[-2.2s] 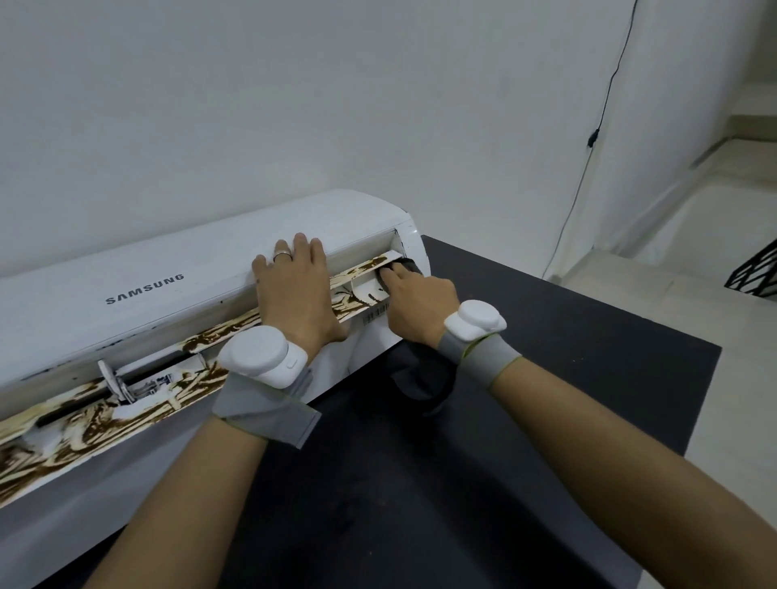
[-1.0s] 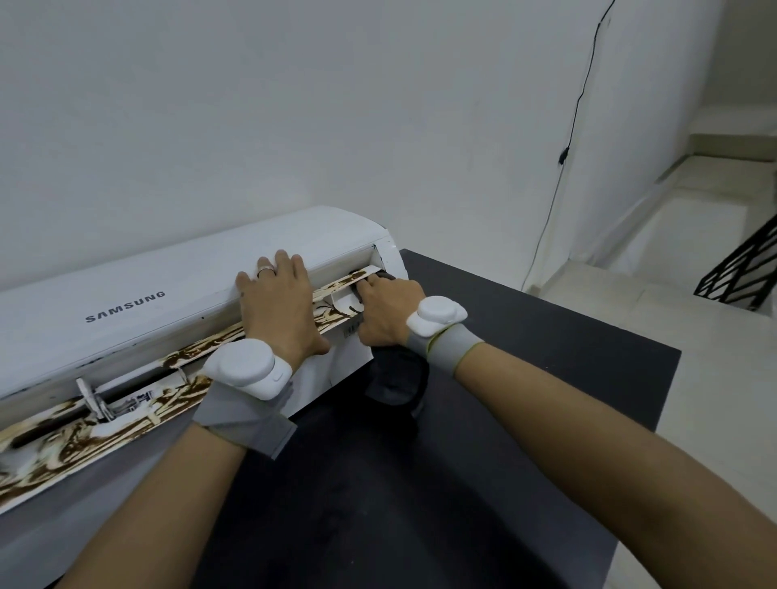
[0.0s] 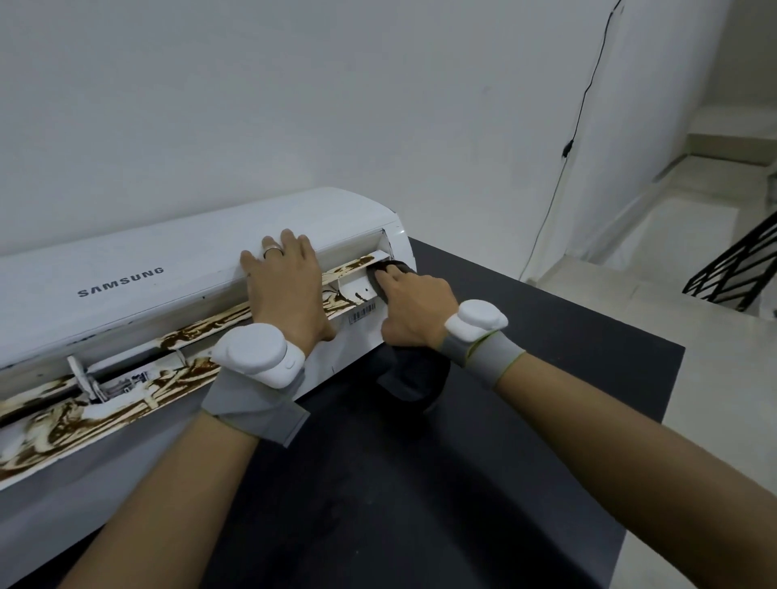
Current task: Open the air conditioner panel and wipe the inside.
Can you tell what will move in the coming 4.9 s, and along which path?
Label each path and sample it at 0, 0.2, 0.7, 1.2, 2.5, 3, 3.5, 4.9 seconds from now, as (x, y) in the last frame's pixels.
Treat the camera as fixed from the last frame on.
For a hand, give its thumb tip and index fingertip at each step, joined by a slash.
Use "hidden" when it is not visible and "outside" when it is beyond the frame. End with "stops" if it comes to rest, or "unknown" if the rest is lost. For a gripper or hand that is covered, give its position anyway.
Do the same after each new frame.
right hand: (387, 314)/(381, 279) (392, 319)/(384, 275) (385, 315)/(370, 264) (382, 316)/(366, 268) (398, 319)/(384, 269) (405, 330)/(376, 284) (382, 305)/(371, 275) (372, 302)/(359, 289)

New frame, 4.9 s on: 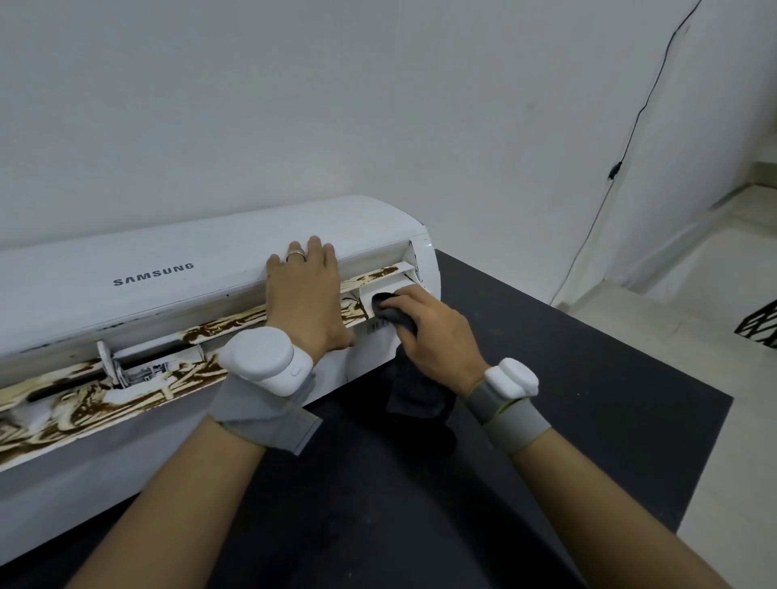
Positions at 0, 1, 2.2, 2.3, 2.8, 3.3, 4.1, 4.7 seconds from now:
dark gray cleaning cloth: (416, 381) (414, 348) (406, 358) (402, 356) (399, 355) (389, 365) (442, 362) (432, 358)
right hand: (392, 316)/(381, 301) (408, 272)/(402, 261) (381, 290)/(359, 271) (384, 292)/(358, 275) (378, 282)/(361, 270) (357, 299)/(331, 281) (432, 305)/(420, 286) (413, 304)/(406, 285)

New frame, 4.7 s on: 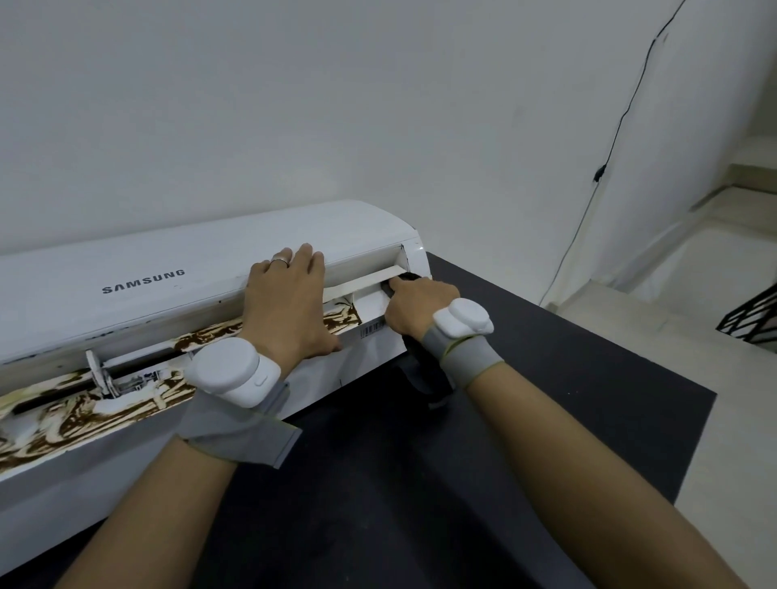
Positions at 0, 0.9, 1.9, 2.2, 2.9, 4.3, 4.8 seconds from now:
dark gray cleaning cloth: (422, 361) (424, 371) (419, 377) (419, 379) (416, 381) (401, 375) (388, 299)
left hand: (345, 337)/(321, 252) (348, 338)/(322, 253) (348, 342)/(320, 254) (347, 343)/(318, 253) (343, 337)/(320, 252) (351, 334)/(318, 248) (357, 327)/(318, 245)
right hand: (404, 307)/(396, 289) (401, 310)/(395, 278) (388, 326)/(376, 282) (405, 320)/(403, 278) (396, 329)/(373, 289) (380, 308)/(375, 299) (388, 319)/(377, 297)

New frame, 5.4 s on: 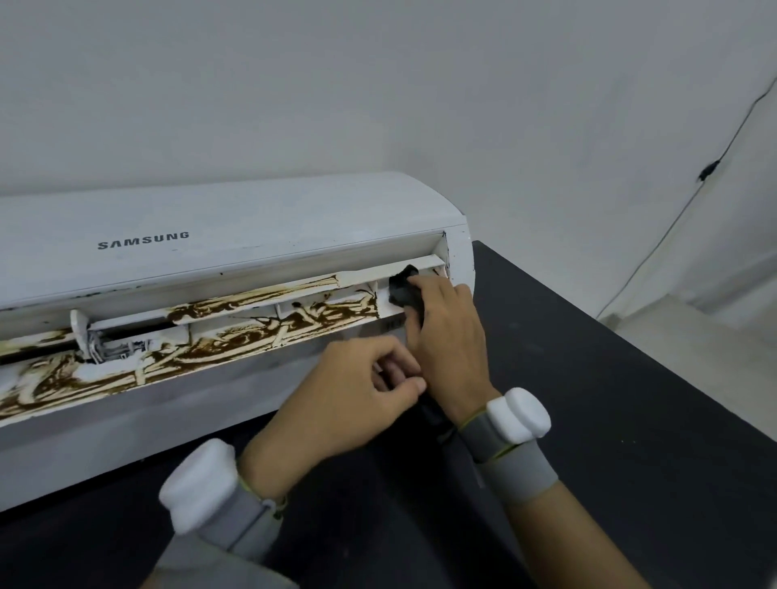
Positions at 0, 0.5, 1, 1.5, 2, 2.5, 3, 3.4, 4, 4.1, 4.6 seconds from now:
dark gray cleaning cloth: (404, 291) (397, 295) (419, 373) (420, 375) (406, 380) (406, 384) (401, 391) (411, 388) (399, 405) (423, 404) (421, 376)
left hand: (425, 383)/(423, 376) (351, 346)/(360, 331) (330, 351)/(333, 325) (310, 359)/(315, 329) (309, 356)/(316, 330) (310, 361)/(312, 335) (308, 359)/(317, 338) stops
right hand: (409, 307)/(411, 282) (389, 297)/(408, 286) (415, 293)/(422, 281) (410, 298)/(408, 282) (390, 308)/(397, 274) (389, 304)/(390, 281) (380, 319)/(381, 293) (378, 312)/(373, 288) (378, 312)/(381, 291) (402, 320)/(398, 293) (419, 282)/(431, 266)

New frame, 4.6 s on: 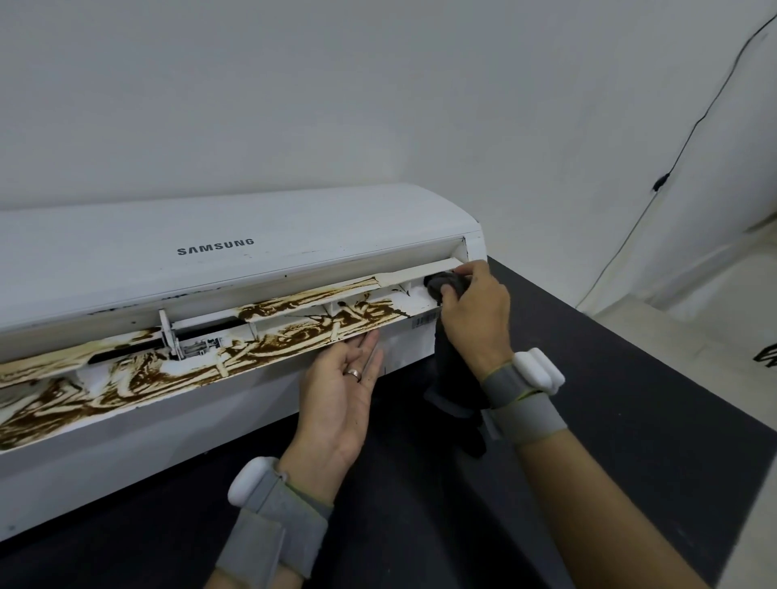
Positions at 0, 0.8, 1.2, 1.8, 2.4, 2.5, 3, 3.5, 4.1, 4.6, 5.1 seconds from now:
dark gray cleaning cloth: (453, 364) (452, 373) (452, 344) (433, 359) (393, 372) (410, 360) (353, 411) (439, 354) (375, 378) (338, 403) (310, 422)
left hand: (361, 347)/(368, 330) (357, 347)/(365, 333) (357, 346)/(364, 331) (320, 358)/(326, 341) (311, 360)/(320, 343) (308, 360)/(317, 347) (303, 358)/(301, 358) (299, 360)/(309, 352) (276, 357)/(294, 336) (152, 332)/(156, 286) (160, 338)/(162, 286)
right hand: (448, 282)/(457, 267) (423, 302)/(415, 277) (440, 262)/(437, 240) (401, 276)/(380, 264) (358, 288)/(329, 276) (395, 279)/(376, 270) (300, 305)/(276, 293) (408, 280)/(412, 273) (337, 291)/(338, 269) (307, 305)/(290, 296) (276, 314)/(256, 297)

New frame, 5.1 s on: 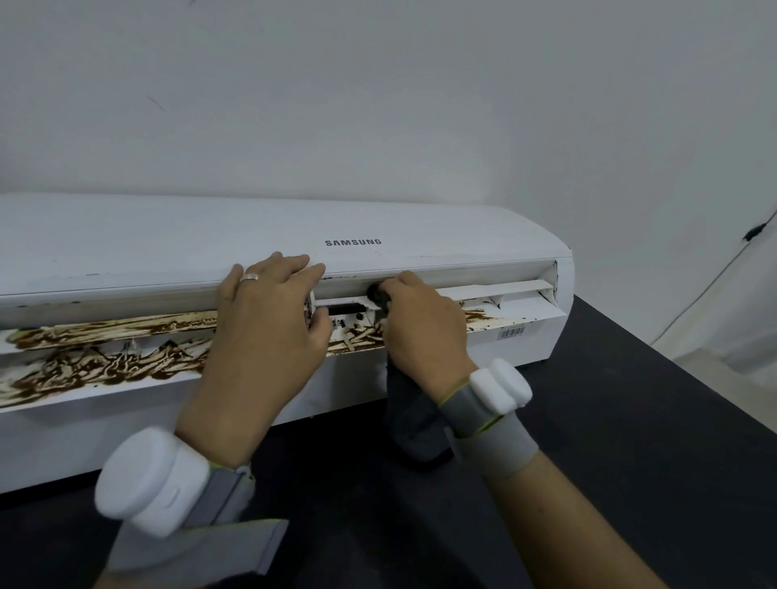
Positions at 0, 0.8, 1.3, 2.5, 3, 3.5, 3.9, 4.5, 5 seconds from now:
dark gray cleaning cloth: (413, 403) (375, 416) (366, 416) (417, 398) (518, 358) (471, 387) (551, 350) (516, 389) (531, 392)
left hand: (317, 309)/(321, 268) (315, 310)/(328, 269) (303, 305)/(313, 266) (352, 336)/(370, 300) (393, 342)/(402, 304) (423, 342)/(421, 302) (419, 341)/(417, 297) (413, 348)/(411, 309) (414, 345)/(412, 306)
right hand: (395, 305)/(378, 288) (337, 306)/(329, 300) (343, 313)/(333, 308) (402, 302)/(392, 296) (518, 292)/(502, 282) (458, 301)/(443, 290) (553, 283)/(535, 273) (486, 336)/(482, 310) (501, 327)/(504, 306)

